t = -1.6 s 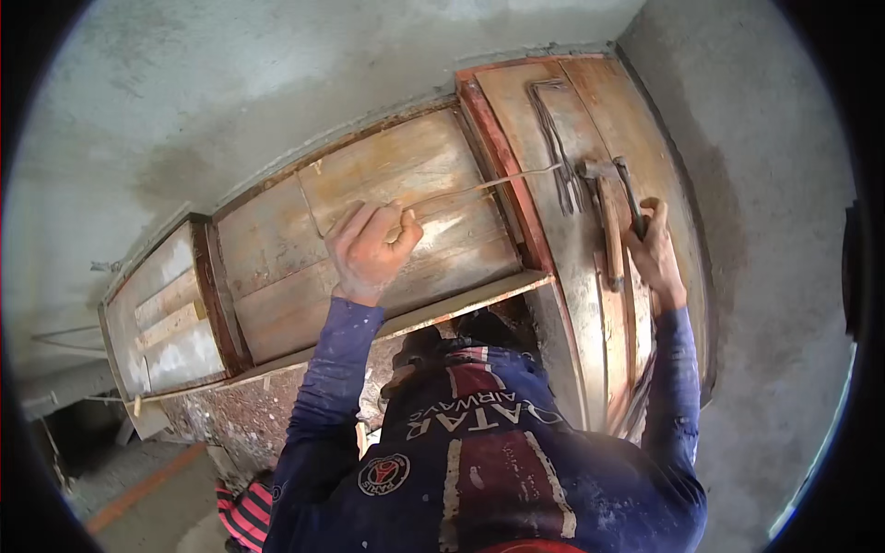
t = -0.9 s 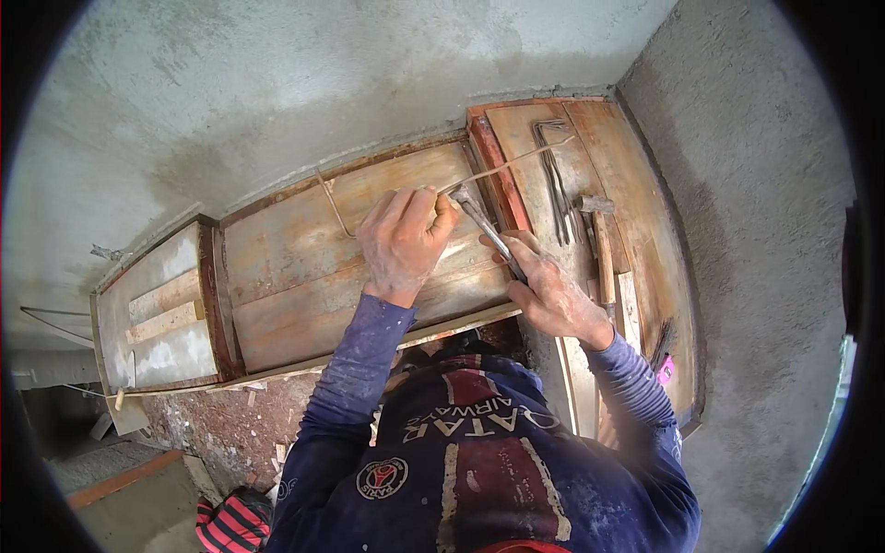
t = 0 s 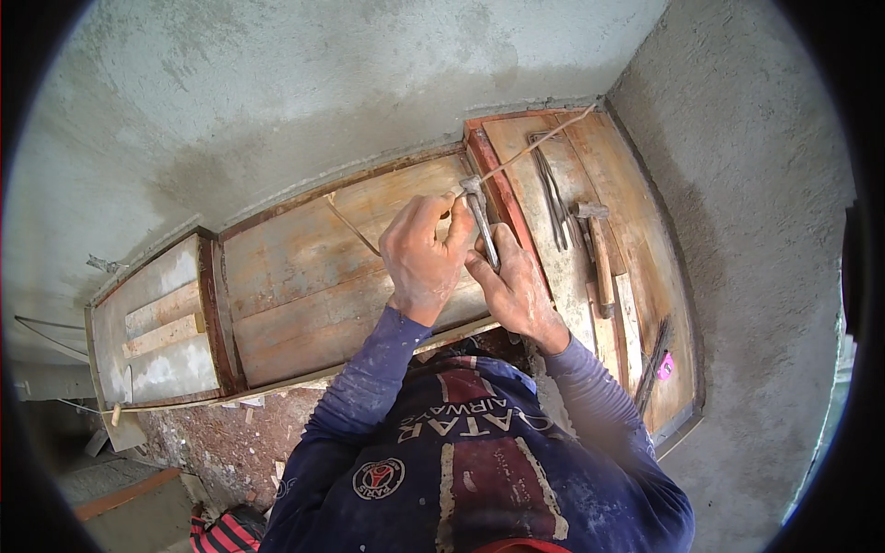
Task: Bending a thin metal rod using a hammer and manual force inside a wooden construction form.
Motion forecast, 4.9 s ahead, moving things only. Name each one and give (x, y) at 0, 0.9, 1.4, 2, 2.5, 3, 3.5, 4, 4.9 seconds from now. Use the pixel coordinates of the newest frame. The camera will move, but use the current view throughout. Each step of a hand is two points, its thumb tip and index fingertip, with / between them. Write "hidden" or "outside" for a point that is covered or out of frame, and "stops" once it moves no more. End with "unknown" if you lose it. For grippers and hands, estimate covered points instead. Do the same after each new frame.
thin bent metal rod: (454, 198) (443, 213) (453, 214) (465, 206) (442, 167) (406, 133) (433, 146) (508, 211) (505, 222)
steel rod-bending bar: (487, 238) (486, 249) (495, 251) (505, 257) (475, 239) (410, 212) (453, 210) (606, 287) (633, 313)
wooden-handled hammer: (600, 254) (600, 254) (600, 254) (600, 254) (600, 254) (600, 254) (600, 254) (600, 254) (627, 223)
left hand: (459, 206)/(449, 207) (370, 211)/(336, 192) (357, 203)/(382, 201) (295, 212)/(340, 257) (249, 204)/(297, 247) (259, 243)/(317, 263) (261, 213)/(315, 247) (368, 186)/(393, 236) (371, 202)/(392, 245)
right hand: (472, 257)/(489, 247) (470, 275)/(491, 269) (476, 276)/(499, 271) (473, 276)/(500, 278) (443, 263)/(471, 250) (395, 229)/(425, 219) (428, 231)/(429, 201) (590, 288)/(593, 283) (618, 253)/(627, 230)

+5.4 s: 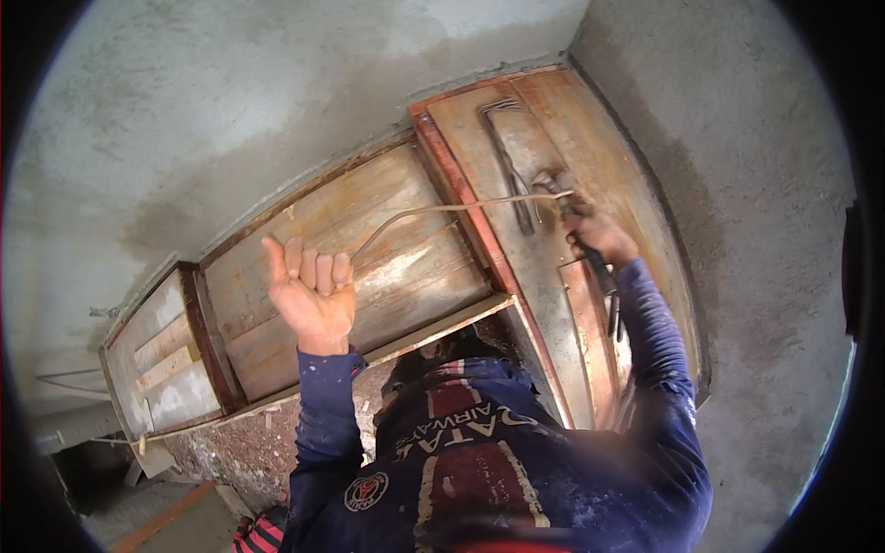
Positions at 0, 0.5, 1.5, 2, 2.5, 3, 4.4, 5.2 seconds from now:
thin bent metal rod: (398, 216) (400, 270) (376, 292) (359, 284) (344, 262) (323, 218) (212, 284) (212, 268)
black-handled claw hammer: (581, 238) (495, 286) (393, 395) (388, 387) (388, 365) (368, 320) (301, 275) (376, 259)
left hand: (264, 239)/(290, 277) (260, 204)/(278, 259) (247, 227)/(270, 278) (224, 245)/(260, 291) (225, 255)/(261, 292) (237, 272)/(279, 290) (159, 279)/(170, 311) (158, 339)/(192, 341)
right hand: (567, 227)/(566, 217) (522, 221)/(513, 247) (456, 311)/(453, 350) (449, 291)/(441, 335) (430, 264)/(420, 308) (390, 211)/(373, 250) (300, 275)/(312, 269) (262, 250)/(283, 272)

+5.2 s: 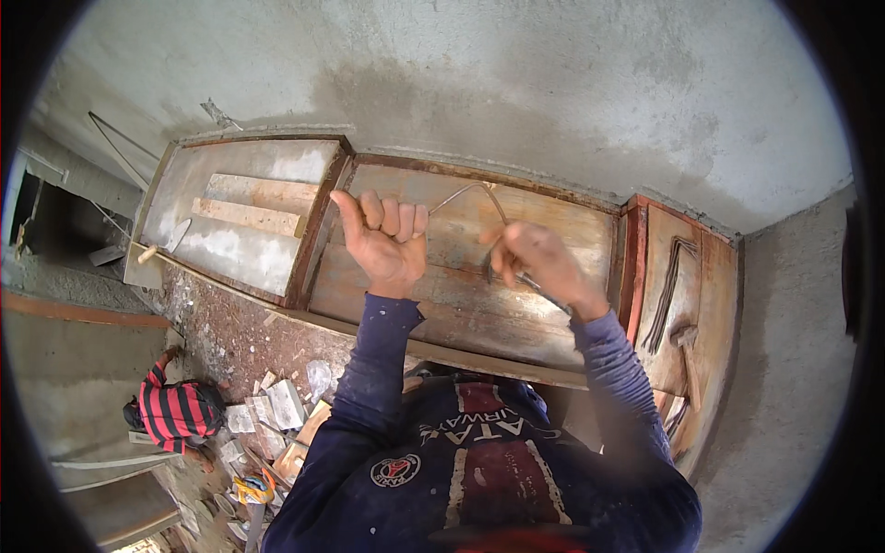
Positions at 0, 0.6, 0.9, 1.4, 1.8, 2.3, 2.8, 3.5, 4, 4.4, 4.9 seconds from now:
thin bent metal rod: (463, 189) (471, 186) (454, 189) (427, 184) (363, 164) (351, 170) (352, 172) (351, 174) (351, 174) (353, 174) (382, 172)
left hand: (327, 194)/(367, 229) (345, 186)/(381, 223) (347, 184)/(378, 216) (395, 234)/(392, 223) (324, 160)/(325, 161) (315, 162)/(318, 163) (311, 165)/(318, 163) (310, 165)/(316, 164) (310, 166)/(316, 165) (313, 164)/(317, 164) (302, 142)/(305, 130)
right hand: (519, 218)/(499, 244) (519, 214)/(525, 223) (501, 221)/(502, 236) (408, 222)/(414, 212) (384, 201)/(384, 190) (373, 200)/(374, 197) (386, 200)/(386, 196) (385, 199)/(386, 196) (386, 200)/(386, 197) (387, 200)/(388, 197) (408, 174)/(413, 176)

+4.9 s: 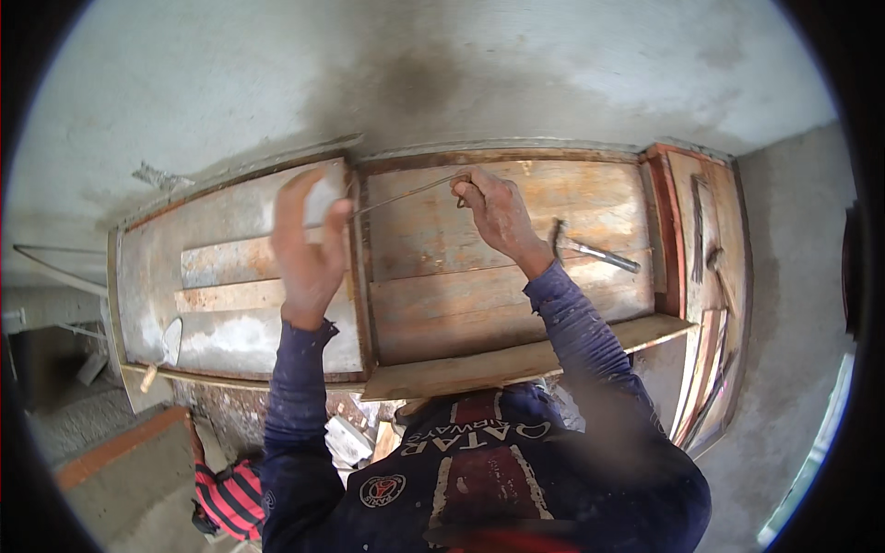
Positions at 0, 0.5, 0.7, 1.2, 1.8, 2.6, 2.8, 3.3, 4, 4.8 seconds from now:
thin bent metal rod: (422, 189) (544, 244) (568, 260) (542, 280) (512, 266) (518, 275) (521, 276) (529, 275) (536, 290) (532, 280)
black-handled claw hammer: (595, 252) (595, 252) (595, 252) (580, 241) (598, 269) (598, 312) (601, 316) (605, 318) (608, 334) (596, 348)
left hand: (331, 193)/(325, 172) (512, 249)/(519, 247) (510, 239)/(522, 239) (448, 250)/(469, 275) (406, 206)/(428, 238) (425, 205)/(444, 239) (430, 206)/(447, 239) (447, 197)/(458, 233) (465, 183)/(471, 227) (418, 185)/(439, 237)
right hand: (460, 185)/(461, 184) (570, 237)/(553, 242) (588, 263)/(570, 263) (564, 255)/(565, 229) (588, 251)/(584, 261) (586, 269)/(578, 296) (586, 276)/(577, 300) (589, 280)/(580, 305) (576, 327)/(593, 334) (570, 345)/(583, 331)

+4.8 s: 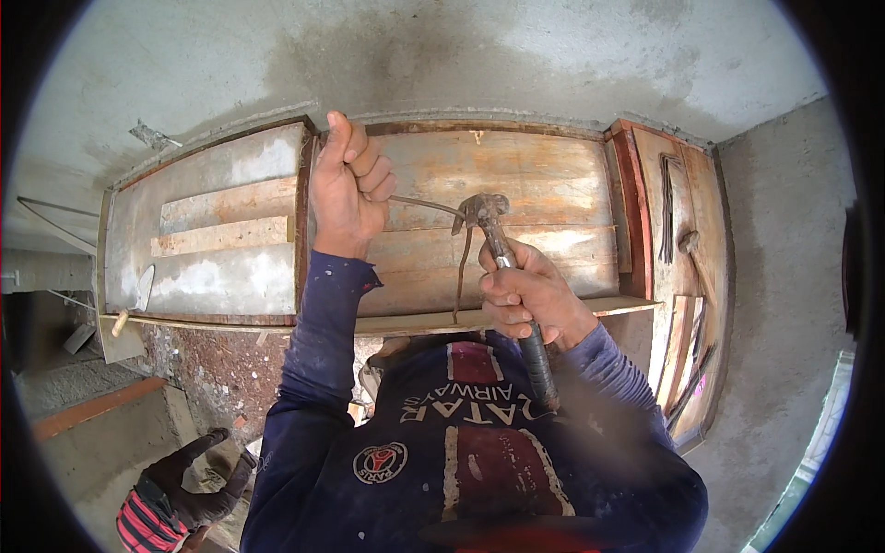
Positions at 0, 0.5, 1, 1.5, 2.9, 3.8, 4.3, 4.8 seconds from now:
thin bent metal rod: (437, 206) (430, 191) (420, 186) (439, 183) (432, 199) (382, 188) (381, 181) (341, 163)
black-handled claw hammer: (514, 290) (509, 278) (515, 266) (518, 278) (503, 267) (509, 238) stops
left hand: (326, 112)/(346, 159) (297, 129)/(328, 169) (270, 120)/(305, 162) (277, 136)/(315, 173) (324, 91)/(329, 153) (268, 176)/(292, 203) (308, 189)/(313, 208) (260, 169)/(276, 157)
right hand: (486, 285)/(502, 272) (482, 265)/(491, 253) (484, 242)/(493, 242) (510, 230)/(498, 255) (456, 257)/(480, 230) (477, 216)/(490, 220) (430, 202)/(429, 160) (370, 141)/(380, 136)

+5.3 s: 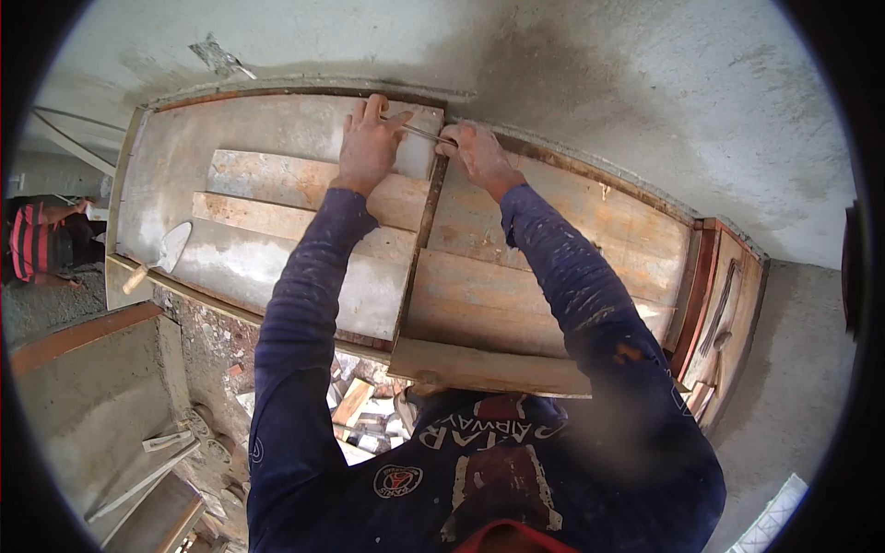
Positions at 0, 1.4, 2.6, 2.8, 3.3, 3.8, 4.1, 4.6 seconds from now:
thin bent metal rod: (429, 135) (425, 141) (438, 114) stops
left hand: (399, 132)/(410, 110) (389, 134)/(395, 130) (395, 109)/(404, 99) (393, 110)/(405, 99) (397, 106)/(406, 100) (396, 113)/(408, 103) (402, 113)/(412, 106) (407, 116)/(414, 107)
right hand: (438, 148)/(445, 135) (463, 177)/(463, 168) (470, 157)/(465, 146) (469, 154)/(465, 146) (475, 158)/(469, 147) (476, 153)/(472, 149) (473, 154)/(471, 149) (559, 220)/(561, 205)

